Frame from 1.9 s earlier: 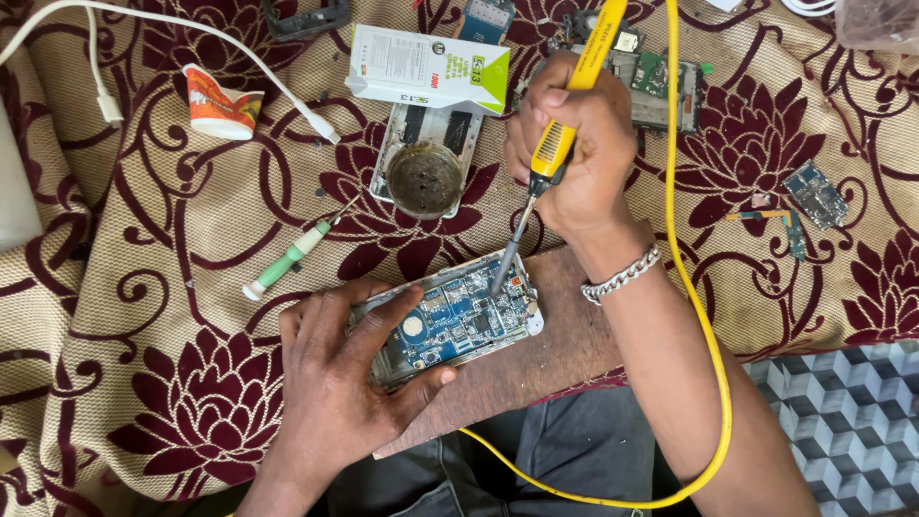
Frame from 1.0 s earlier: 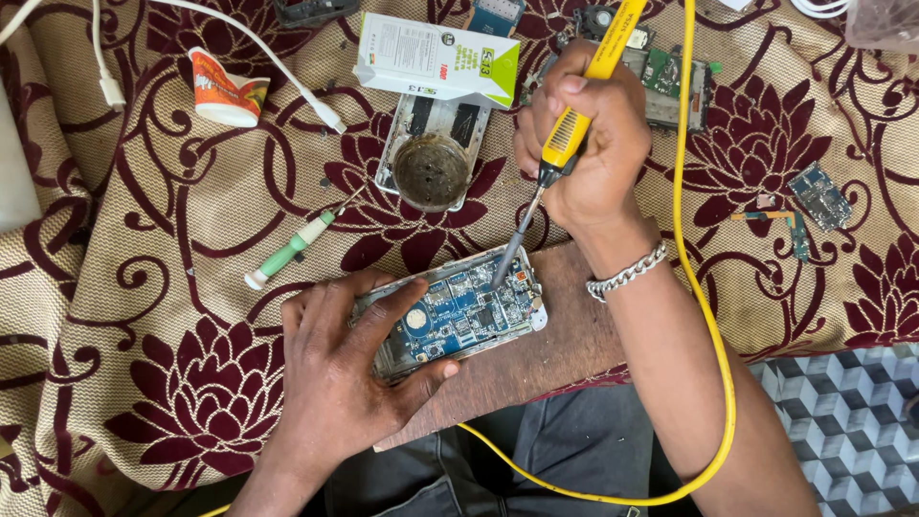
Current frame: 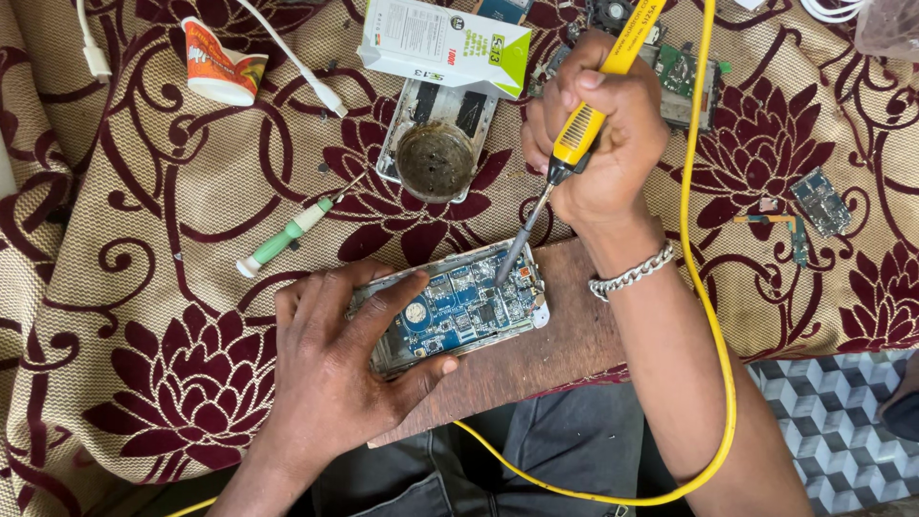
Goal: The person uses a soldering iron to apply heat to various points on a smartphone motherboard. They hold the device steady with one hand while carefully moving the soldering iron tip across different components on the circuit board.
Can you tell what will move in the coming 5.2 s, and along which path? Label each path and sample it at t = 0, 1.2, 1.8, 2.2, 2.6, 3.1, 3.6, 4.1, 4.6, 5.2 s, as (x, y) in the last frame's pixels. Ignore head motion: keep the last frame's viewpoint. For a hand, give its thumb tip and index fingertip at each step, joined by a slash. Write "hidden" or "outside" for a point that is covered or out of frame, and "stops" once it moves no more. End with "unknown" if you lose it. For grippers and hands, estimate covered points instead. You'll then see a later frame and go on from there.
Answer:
right hand: (596, 71)/(581, 101) (597, 65)/(578, 107) (606, 63)/(586, 105) (596, 67)/(580, 106) (598, 68)/(580, 107) (603, 61)/(582, 98) stops

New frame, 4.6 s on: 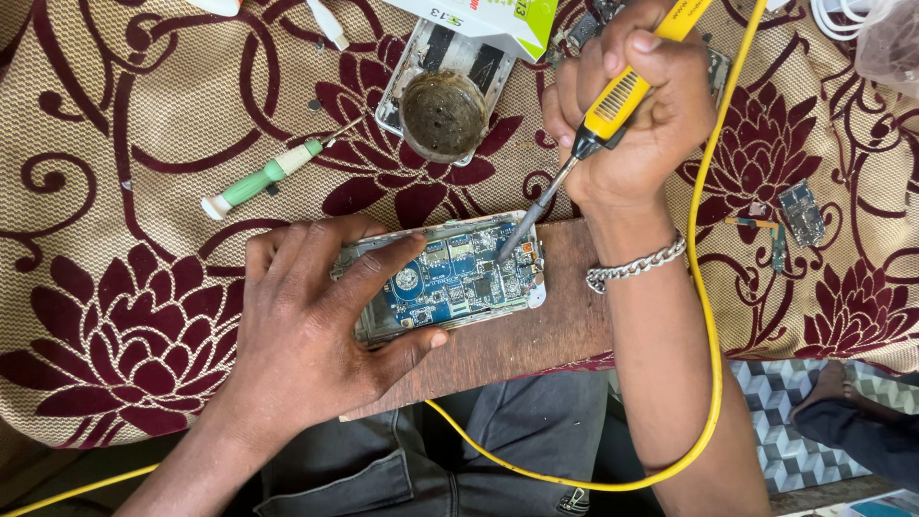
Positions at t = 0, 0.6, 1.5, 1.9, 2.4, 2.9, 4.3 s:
right hand: (656, 36)/(617, 77) (658, 32)/(620, 74) (666, 26)/(624, 77) (648, 33)/(614, 79) (649, 34)/(615, 76) (660, 27)/(619, 74) (673, 26)/(630, 71)

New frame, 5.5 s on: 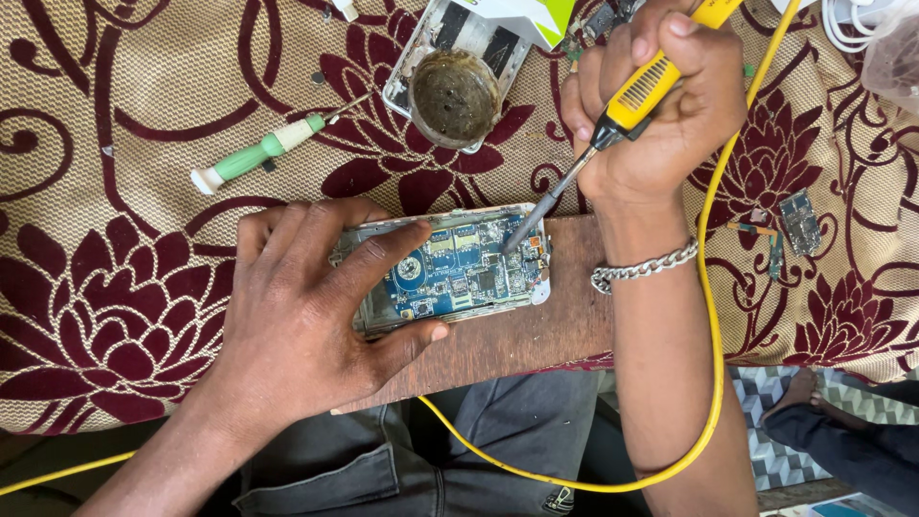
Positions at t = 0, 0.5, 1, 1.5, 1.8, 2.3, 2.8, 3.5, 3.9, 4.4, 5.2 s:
yellow soldering iron: (642, 92) (640, 93) (649, 89) (644, 91) (646, 90) (654, 88) (649, 88) (648, 91) (650, 92) (653, 88) (664, 83)
right hand: (695, 20)/(644, 72) (694, 24)/(640, 71) (702, 20)/(657, 58) (697, 22)/(645, 71) (698, 18)/(646, 71) (704, 19)/(655, 66) (695, 16)/(656, 58) (695, 22)/(653, 65) (695, 18)/(652, 65) (697, 18)/(657, 60) (710, 13)/(666, 60)

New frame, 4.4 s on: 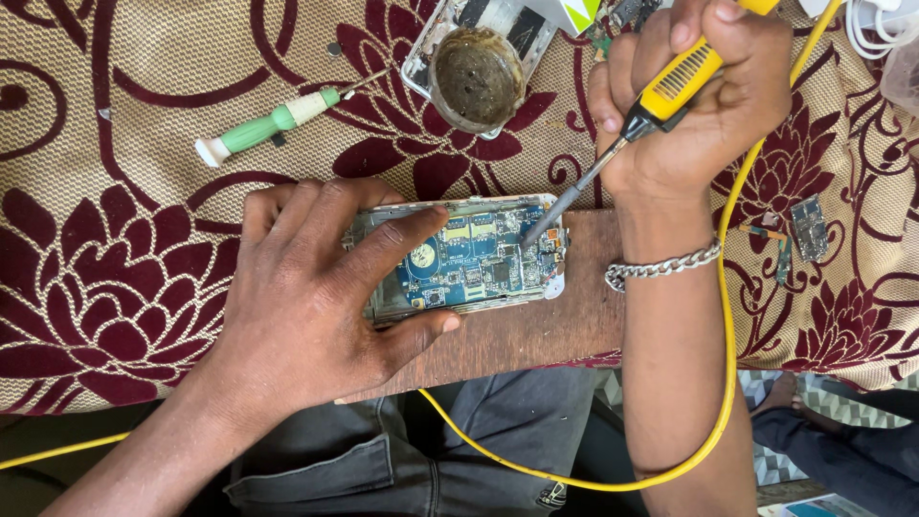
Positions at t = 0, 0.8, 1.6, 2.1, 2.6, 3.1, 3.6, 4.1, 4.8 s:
yellow soldering iron: (679, 82) (690, 77) (676, 84) (674, 84) (670, 84) (666, 91) (671, 84) (670, 84) (662, 88)
right hand: (730, 12)/(686, 53) (744, 7)/(694, 54) (730, 13)/(674, 60) (726, 13)/(671, 63) (721, 14)/(671, 59) (715, 20)/(659, 67) (726, 13)/(668, 65) (717, 12)/(669, 62) (706, 20)/(657, 64)

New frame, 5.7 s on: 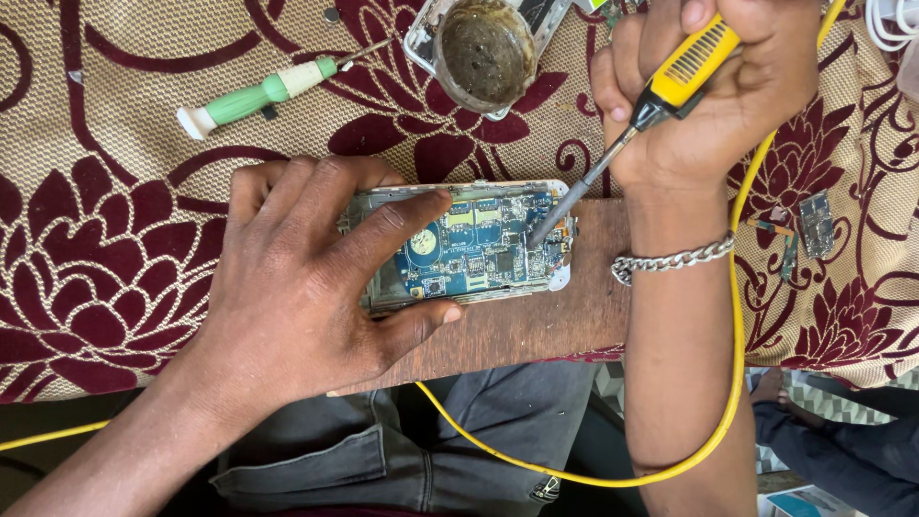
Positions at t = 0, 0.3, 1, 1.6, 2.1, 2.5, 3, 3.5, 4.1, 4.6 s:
yellow soldering iron: (694, 65) (694, 63) (690, 66) (682, 64) (679, 69) (677, 62) (681, 66) (677, 67) (667, 76) (668, 85)
right hand: outside/(691, 45) outside/(692, 48) (736, 6)/(687, 50) (744, 2)/(679, 48) (743, 4)/(677, 44) (738, 1)/(678, 79) (736, 5)/(679, 74) (729, 12)/(674, 79) (714, 12)/(665, 50) (717, 23)/(663, 60)

